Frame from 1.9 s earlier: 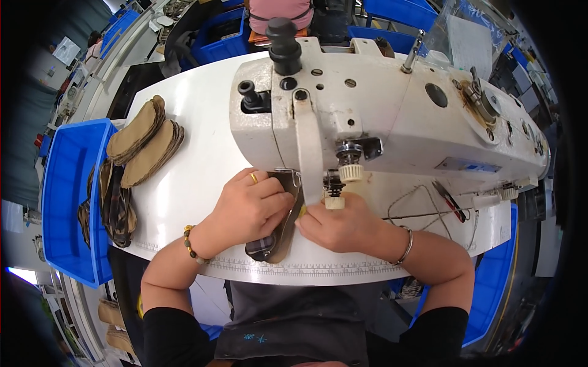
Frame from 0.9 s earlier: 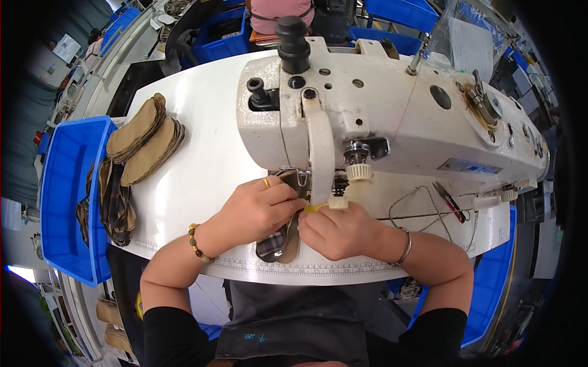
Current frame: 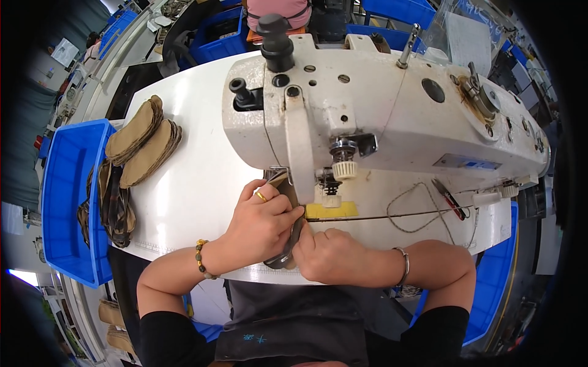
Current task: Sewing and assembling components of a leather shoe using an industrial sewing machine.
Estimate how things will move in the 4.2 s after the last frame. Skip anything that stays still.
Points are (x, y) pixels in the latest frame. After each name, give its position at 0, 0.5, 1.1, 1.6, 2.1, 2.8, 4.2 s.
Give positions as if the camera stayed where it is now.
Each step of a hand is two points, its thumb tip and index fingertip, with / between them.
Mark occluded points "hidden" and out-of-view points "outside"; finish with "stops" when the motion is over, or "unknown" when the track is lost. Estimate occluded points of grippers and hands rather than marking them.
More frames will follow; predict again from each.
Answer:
plaid pouch with tan base: (286, 220) (290, 221) (276, 188) (293, 202) (264, 183) (263, 182) (276, 180)
left hand: (286, 224)/(302, 211) (285, 211)/(299, 196) (288, 228)/(299, 213) (286, 198)/(295, 188) (275, 221)/(291, 203) (282, 224)/(288, 213) (291, 225)/(300, 214)
right hand: (310, 251)/(309, 234) (312, 237)/(315, 226) (309, 249)/(311, 234) (309, 224)/(313, 222) (308, 232)/(313, 226) (311, 237)/(307, 223) (308, 245)/(308, 233)

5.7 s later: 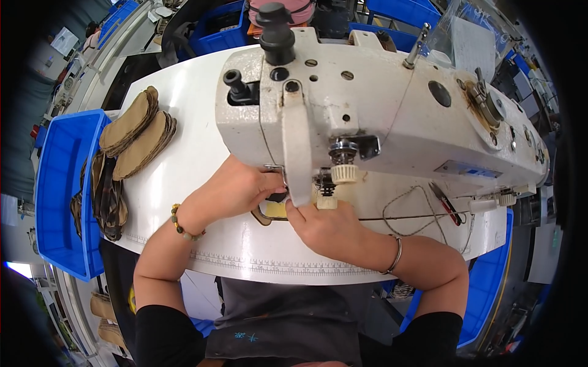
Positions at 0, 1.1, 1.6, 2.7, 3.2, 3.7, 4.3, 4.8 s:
plaid pouch with tan base: (277, 195) (221, 150) (279, 185) (240, 138) (243, 138) (240, 142) (236, 151) (229, 159)
left hand: (276, 193)/(281, 186) (277, 181)/(283, 177) (264, 196)/(276, 177) (274, 186)/(287, 174) (276, 182)/(285, 175) (275, 187)/(283, 179) (273, 190)/(285, 177) (273, 192)/(282, 181)
right hand: (304, 221)/(292, 197) (304, 205)/(293, 190) (300, 196)/(306, 191) (302, 196)/(301, 191) (304, 183)/(297, 181) (304, 189)/(307, 188) (307, 188)/(303, 177) (312, 201)/(316, 198)

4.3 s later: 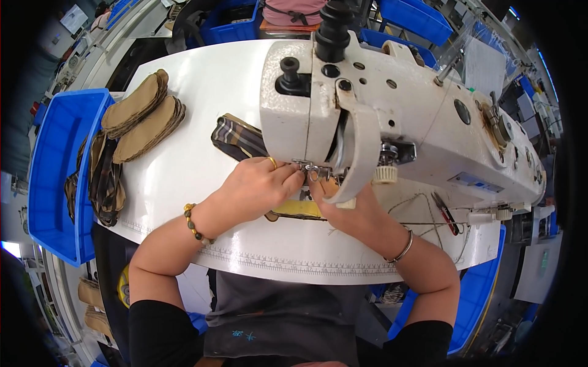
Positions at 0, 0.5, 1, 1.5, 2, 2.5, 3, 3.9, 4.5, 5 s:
plaid pouch with tan base: (246, 143) (239, 151) (236, 158) (229, 151) (227, 148) (233, 156) (332, 246) hidden hidden hidden
tan oval fabric panel: (147, 131) (147, 131) (147, 131) (147, 131) (147, 131) (147, 131) (147, 131) (191, 144) (252, 200) (257, 200)
plaid zippered pouch upper: hidden hidden hidden hidden hidden hidden hidden (103, 188) (109, 182) (89, 154)
left hand: (281, 186)/(295, 174) (280, 189)/(291, 177) (284, 195)/(291, 183) (286, 185)/(292, 176) (287, 185)/(289, 173) (281, 186)/(288, 176) (303, 293)/(305, 288) (203, 144)/(196, 144) (108, 155)/(101, 155) (76, 180)/(87, 162)
right hand: (314, 187)/(311, 176) (319, 201)/(323, 198) (310, 198)/(312, 199) (317, 219)/(319, 216) (318, 218)/(323, 216) (324, 205)/(319, 194) (375, 271)/(378, 246) (456, 275)/(465, 267) (286, 257)/(288, 218) (281, 259)/(281, 229)

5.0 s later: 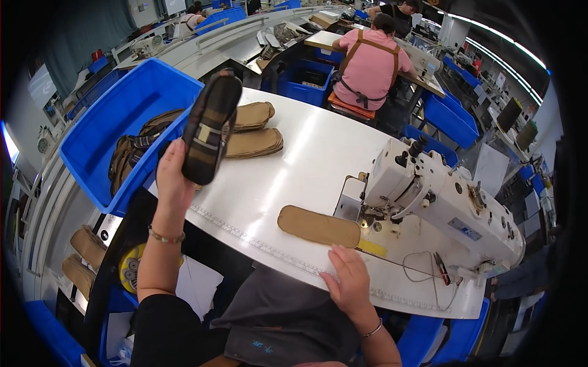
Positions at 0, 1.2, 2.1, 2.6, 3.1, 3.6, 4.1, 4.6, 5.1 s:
tan oval fabric panel: (319, 227) (338, 212) (348, 226) (351, 229) (351, 229) (351, 229) (351, 229) (332, 215) (319, 187)
plaid zippered pouch upper: (211, 128) (301, 242) (281, 251) (331, 282) (301, 303) (312, 303) (302, 284) (286, 256) (311, 234)
left hand: (178, 139)/(196, 133) (288, 262)/(296, 268) (253, 247)/(272, 227) (277, 285)/(299, 287) (274, 224)/(269, 259) (302, 268)/(287, 291) (302, 282)/(287, 275) (305, 235)/(301, 237) (355, 231)/(347, 230)
right hand: (320, 276)/(332, 251) (308, 277)/(313, 257) (326, 273)/(341, 255) (341, 286)/(348, 268) (307, 337)/(311, 324) (317, 309)/(315, 298) (309, 298)/(318, 290) (347, 248)/(339, 237) (336, 260)/(340, 246)

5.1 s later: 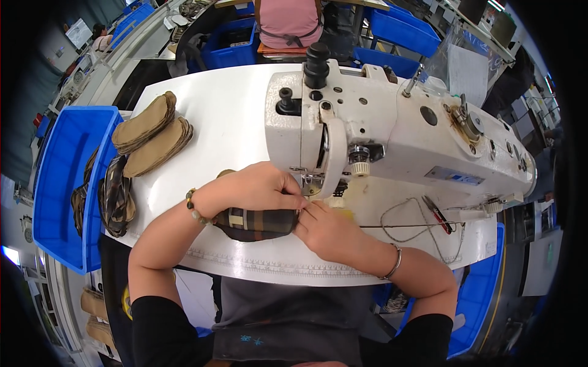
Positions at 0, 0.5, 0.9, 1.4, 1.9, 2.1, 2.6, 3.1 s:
tan oval fabric panel: (227, 174) (227, 178) (275, 223) (224, 178) (225, 182) (226, 182) (225, 182) (230, 179)
left hand: (303, 205)/(296, 204) (295, 201)/(294, 195) (300, 192)/(307, 182) (299, 195)/(303, 192) (302, 199)/(299, 198) (294, 199)/(295, 197) (286, 196)/(290, 194) (295, 202)/(300, 199)
right hand: (300, 238)/(299, 221) (301, 232)/(298, 216) (304, 227)/(302, 218) (312, 220)/(295, 204) (311, 229)/(305, 214) (311, 229)/(303, 214) (310, 227)/(303, 215) (310, 233)/(306, 222)

